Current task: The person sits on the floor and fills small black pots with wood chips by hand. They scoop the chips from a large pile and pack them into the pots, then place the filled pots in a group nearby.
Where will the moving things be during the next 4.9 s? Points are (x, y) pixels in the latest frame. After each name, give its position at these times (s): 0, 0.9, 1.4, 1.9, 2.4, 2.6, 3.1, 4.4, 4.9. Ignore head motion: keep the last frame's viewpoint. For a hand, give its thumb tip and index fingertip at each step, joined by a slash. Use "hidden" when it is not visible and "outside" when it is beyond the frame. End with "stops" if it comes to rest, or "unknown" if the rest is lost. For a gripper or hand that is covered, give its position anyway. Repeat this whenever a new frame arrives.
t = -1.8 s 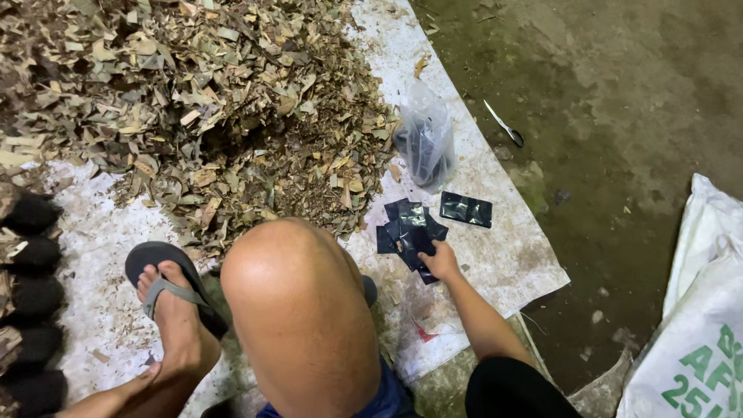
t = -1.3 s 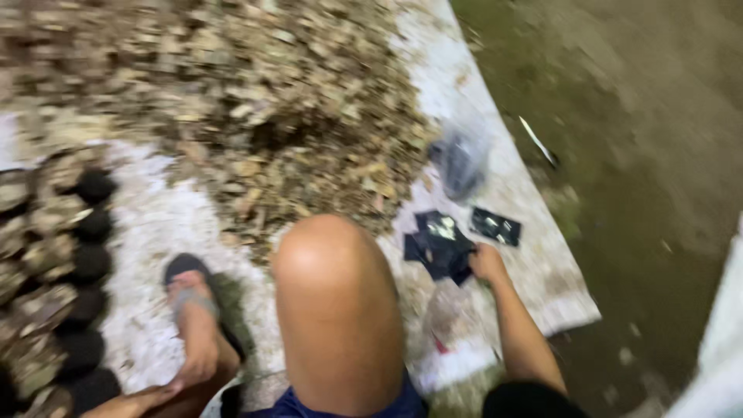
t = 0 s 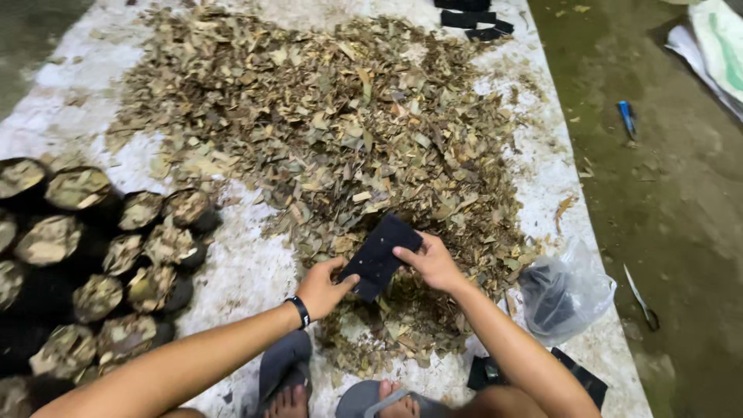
small black plastic planting bag: (378, 257) (412, 274) (422, 300) (391, 306) (387, 296) stops
left hand: (358, 279)/(351, 276) (384, 273)/(382, 271) (404, 299)/(391, 294) (396, 291)/(386, 286) (375, 291)/(378, 283) (376, 298)/(374, 290) (377, 301)/(373, 291) (363, 294)/(368, 281) (364, 288)/(369, 278)
right hand: (397, 251)/(394, 246) (444, 278)/(445, 271) (420, 303)/(427, 303) (399, 304)/(399, 299) (399, 298)/(395, 298) (394, 299)/(394, 299) (392, 313)/(396, 303) (408, 310)/(409, 295) (404, 305)/(409, 288)

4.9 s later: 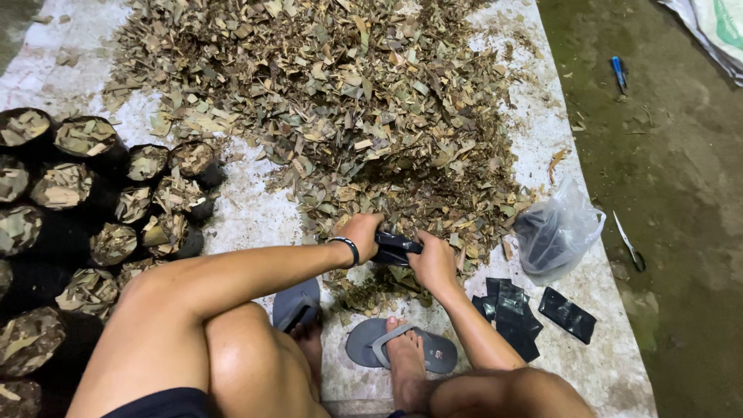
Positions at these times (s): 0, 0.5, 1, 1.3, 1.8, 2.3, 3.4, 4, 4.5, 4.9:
small black plastic planting bag: (395, 248) (395, 239) (400, 236) (398, 242) (394, 235) (391, 240) (414, 221) (422, 231) (410, 229) (405, 220)
left hand: (374, 238)/(378, 228) (368, 233)/(374, 224) (373, 233)/(380, 220) (383, 240)/(392, 224) (377, 235)/(384, 216) (363, 235)/(369, 223) (353, 206)/(357, 203) (389, 224)/(392, 221) (387, 213)/(380, 215) (385, 205)/(370, 211)
right hand: (413, 252)/(417, 237) (417, 250)/(420, 239) (419, 248)/(423, 229) (412, 250)/(415, 232) (399, 240)/(401, 234) (394, 248)/(406, 226) (436, 247)/(434, 242) (445, 245)/(445, 244) (436, 243)/(439, 241) (428, 254)/(428, 248)

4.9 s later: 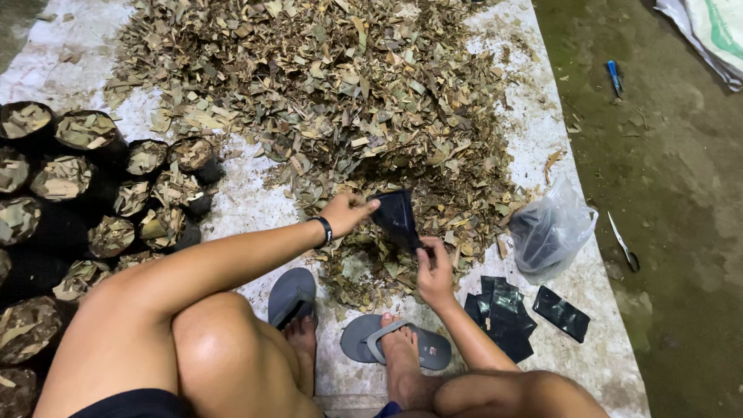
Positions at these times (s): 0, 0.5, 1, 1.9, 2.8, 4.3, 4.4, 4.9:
small black plastic planting bag: (397, 217) (370, 242) (390, 227) (403, 231) (397, 233) (381, 234) stops
left hand: (377, 202)/(362, 209) (370, 219)/(363, 205) (370, 208)/(361, 216) (377, 244)/(380, 229) (373, 238)/(365, 227) (372, 230)/(379, 215) (366, 232)/(378, 216) (359, 238)/(377, 215)
right hand: (420, 251)/(420, 245) (416, 258)/(411, 251) (423, 252)/(425, 246) (430, 251)/(422, 233) (424, 251)/(418, 245) (397, 236)/(400, 233) (394, 237)/(400, 233) (400, 248)/(405, 242)

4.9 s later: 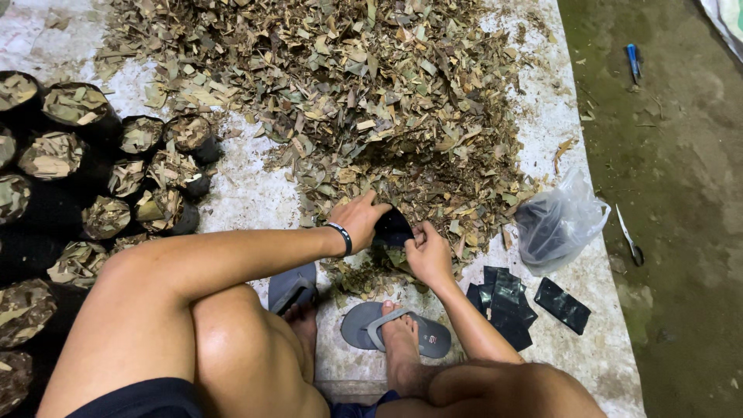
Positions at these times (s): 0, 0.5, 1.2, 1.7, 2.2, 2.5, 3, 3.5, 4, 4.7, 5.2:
small black plastic planting bag: (392, 229) (391, 240) (382, 237) (377, 244) (358, 237) (350, 235) (348, 217) (350, 215) (349, 217) (348, 215) (369, 157)
left hand: (368, 230)/(387, 207) (372, 237)/(393, 230) (368, 235)/(379, 223) (360, 235)/(365, 233) (342, 234)/(360, 219) (328, 234)/(345, 215) (327, 224)/(332, 201) (333, 223)/(332, 200) (334, 226)/(333, 204) (332, 225)/(332, 201) (353, 167)/(346, 139)
right hand: (409, 241)/(414, 234) (400, 239)/(401, 229) (387, 245)/(389, 230) (377, 281)/(389, 259) (376, 276)/(376, 237) (396, 279)/(392, 263) (401, 226)/(406, 207) (396, 216)/(395, 197) (440, 280)/(440, 280) (418, 250)/(415, 235) (395, 234)/(395, 216)

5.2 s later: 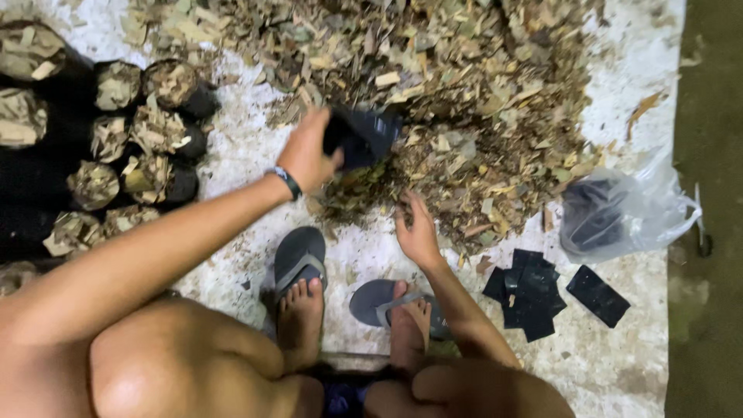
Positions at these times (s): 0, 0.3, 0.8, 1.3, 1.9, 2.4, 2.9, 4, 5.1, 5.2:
small black plastic planting bag: (360, 138) (341, 136) (332, 163) (338, 195) (342, 194) (344, 207) (346, 210) (346, 208) (353, 212) (353, 213)
left hand: (339, 151)/(329, 112) (332, 156)/(316, 121) (317, 178)/(308, 147) (321, 210)/(318, 175) (323, 209)/(320, 173) (323, 220)/(332, 183) (324, 223)/(332, 185) (324, 224)/(332, 188) (330, 225)/(342, 190) (333, 225)/(344, 190)
right hand: (395, 221)/(398, 199) (329, 238)/(324, 225) (408, 224)/(416, 171) (427, 205)/(409, 175) (427, 186)/(443, 152) (403, 206)/(393, 171) (435, 171)/(455, 141) (425, 191)/(421, 170) (405, 208)/(390, 172) (407, 206)/(393, 182)

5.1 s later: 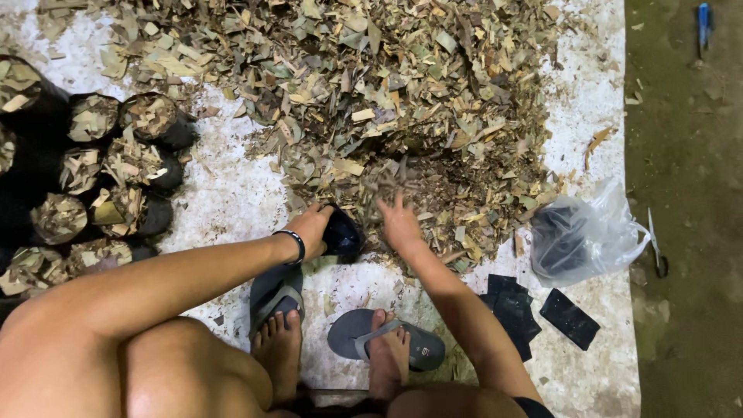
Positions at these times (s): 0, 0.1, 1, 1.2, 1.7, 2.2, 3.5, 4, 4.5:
small black plastic planting bag: (341, 232) (341, 233) (380, 235) (391, 233) (402, 239) (401, 239) (402, 241) (404, 242) (386, 249)
handful of wood chips and dry leaves: hidden hidden (428, 219) (421, 234) (456, 230) (458, 237) (449, 243) (436, 240) (401, 237)
left hand: (319, 246)/(330, 211) (321, 245)/(332, 211) (358, 243)/(368, 216) (377, 240)/(386, 218) (382, 249)/(389, 219) (387, 255)/(392, 219) (391, 257)/(397, 214) (396, 252)/(402, 212) (387, 235)/(394, 209)
right hand: (390, 228)/(376, 194) (392, 226)/(378, 203) (431, 200)/(442, 188) (433, 212)/(436, 204) (447, 210)/(442, 215) (443, 221)/(458, 218) (443, 225)/(448, 221) (434, 216)/(447, 215) (399, 256)/(402, 219)

